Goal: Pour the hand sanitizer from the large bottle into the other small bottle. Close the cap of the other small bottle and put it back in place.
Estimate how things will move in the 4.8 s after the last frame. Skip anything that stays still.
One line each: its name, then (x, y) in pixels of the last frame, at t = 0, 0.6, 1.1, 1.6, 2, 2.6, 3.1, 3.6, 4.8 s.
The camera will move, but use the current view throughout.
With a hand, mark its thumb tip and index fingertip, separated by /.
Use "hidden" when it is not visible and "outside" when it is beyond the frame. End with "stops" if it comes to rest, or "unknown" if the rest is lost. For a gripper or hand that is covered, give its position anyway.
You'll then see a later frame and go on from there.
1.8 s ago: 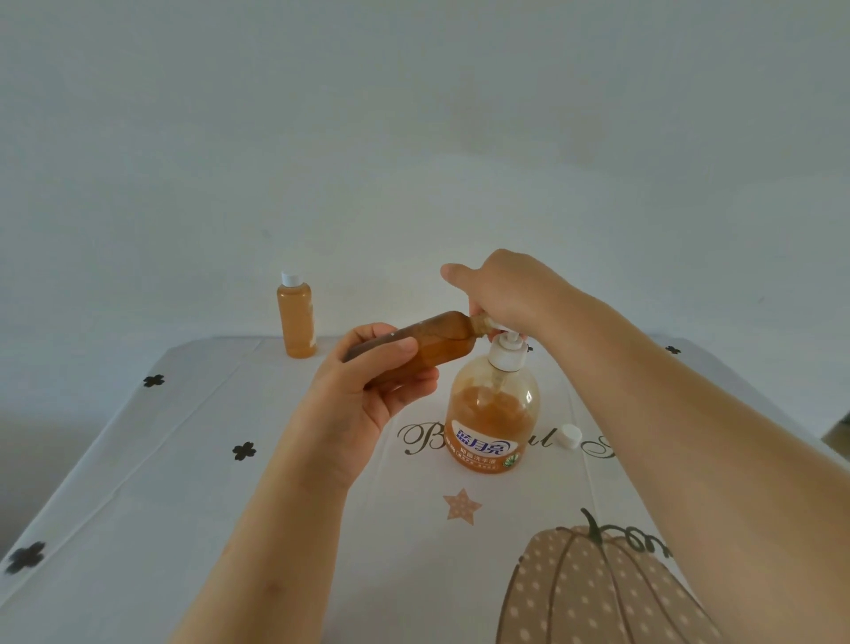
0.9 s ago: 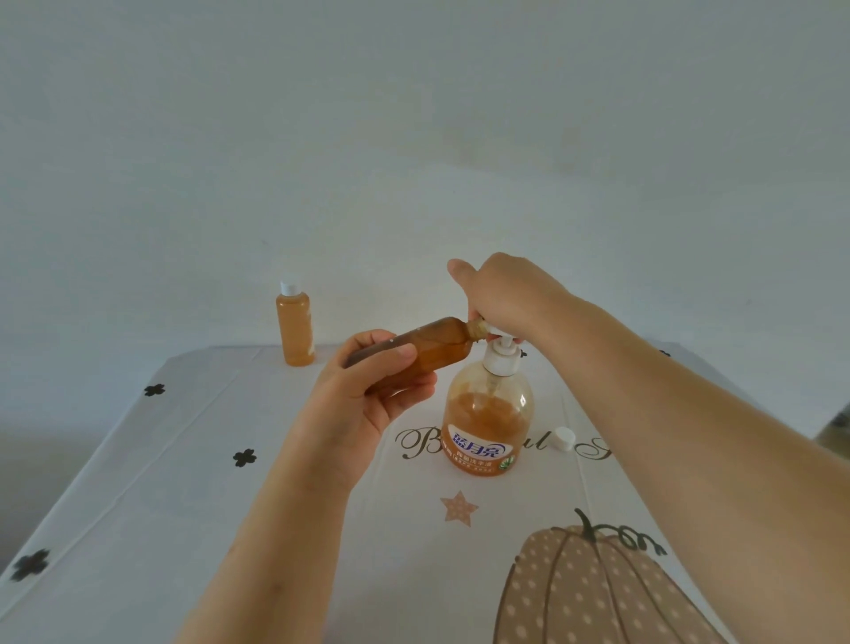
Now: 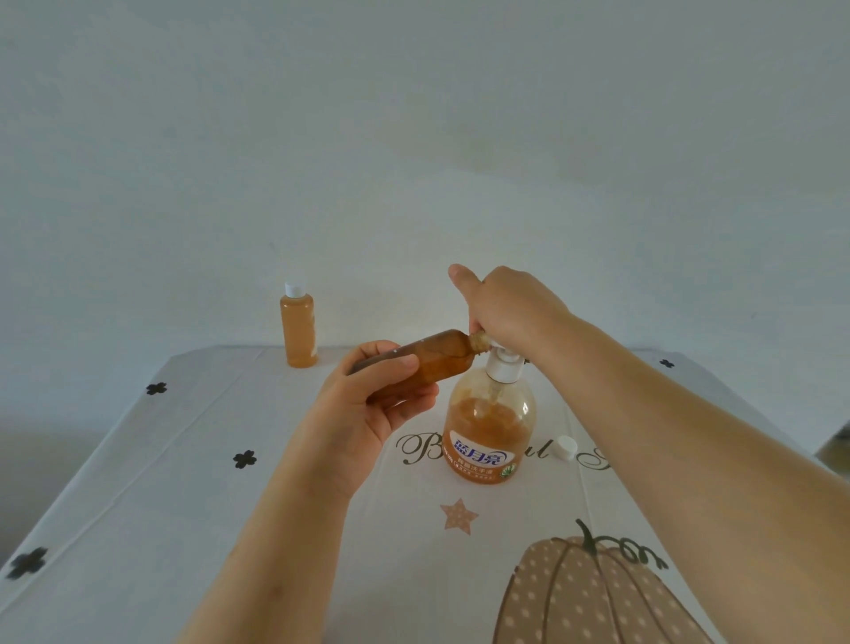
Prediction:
small dark brown bottle: (421, 364) (419, 363) (421, 365) (423, 359) (424, 368) (424, 369) (422, 372) (422, 369) (484, 451)
left hand: (422, 367)/(407, 354) (427, 371)/(405, 355) (418, 367)/(405, 353) (419, 362)/(407, 350) (417, 373)/(406, 361) (418, 374)/(406, 359) (417, 376)/(402, 366) (420, 376)/(402, 365) (454, 466)/(460, 446)
right hand: (457, 261)/(473, 324) (454, 274)/(472, 327) (457, 277)/(472, 328) (454, 266)/(472, 320) (452, 281)/(468, 333) (450, 275)/(477, 330) (458, 278)/(478, 333) (476, 267)/(473, 321) (507, 452)/(507, 414)

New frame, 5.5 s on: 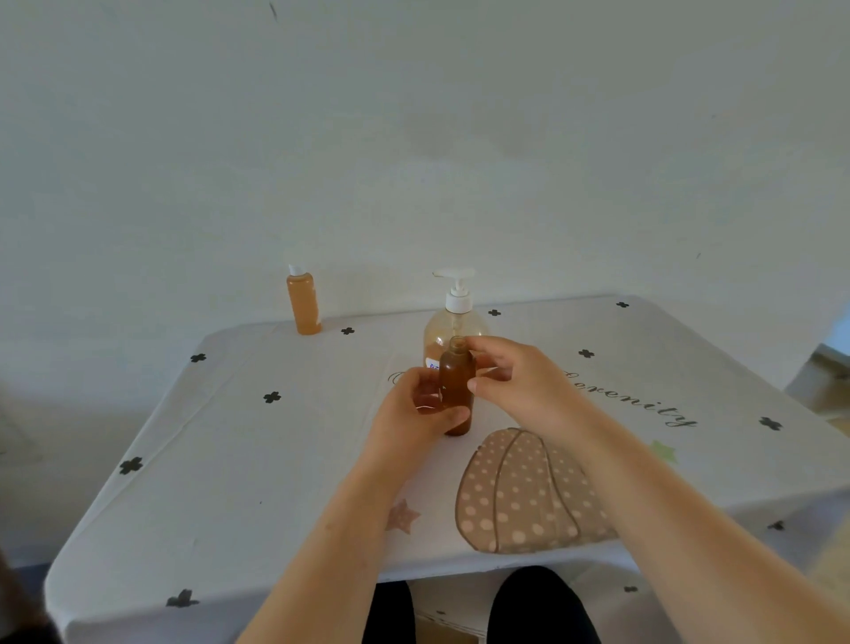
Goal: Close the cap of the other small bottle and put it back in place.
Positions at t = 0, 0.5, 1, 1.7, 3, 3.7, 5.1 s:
small dark brown bottle: (457, 386) (458, 388) (459, 388) (457, 387) (458, 390) (458, 389) (400, 360)
white bottle cap: (523, 370) (523, 370) (526, 369) (459, 345) (460, 350) (458, 351) (404, 319)
left hand: (467, 411)/(451, 378) (470, 414)/(451, 378) (470, 417)/(448, 379) (470, 420)/(450, 380) (469, 417)/(447, 379) (470, 418)/(449, 379) (400, 394)/(403, 361)
right hand: (471, 382)/(448, 341) (544, 366)/(530, 349) (534, 369)/(517, 363) (458, 339)/(440, 342) (438, 344)/(477, 348) (451, 341)/(439, 345) (386, 355)/(397, 334)

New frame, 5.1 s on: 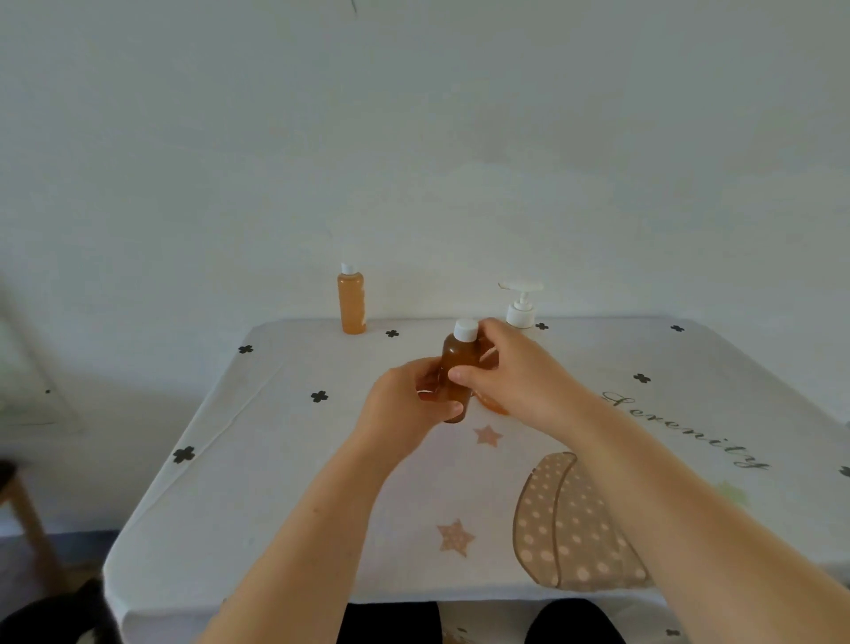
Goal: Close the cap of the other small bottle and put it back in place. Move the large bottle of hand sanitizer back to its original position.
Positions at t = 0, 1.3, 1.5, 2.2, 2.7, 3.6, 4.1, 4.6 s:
small dark brown bottle: (458, 372) (422, 299) stops
white bottle cap: (466, 329) (425, 269) stops
small light amber bottle: (351, 300) (374, 294) (387, 294) (396, 295) stops
large hand sanitizer pump bottle: (514, 343) (514, 343) (514, 343) (514, 343) (514, 343) (490, 356) (357, 321) (329, 302)
left hand: (455, 406)/(460, 372) (377, 282)/(371, 309) (391, 304)/(380, 308) (396, 309)/(382, 299) (381, 319)/(385, 305) (474, 342)/(463, 325) (344, 312)/(336, 303) (314, 293)/(305, 285)
right hand: (446, 366)/(458, 345) (422, 307)/(433, 297) (425, 315)/(427, 305) (431, 318)/(441, 293) (435, 321)/(430, 296) (493, 376)/(517, 343) (363, 337)/(384, 306) (343, 316)/(356, 289)

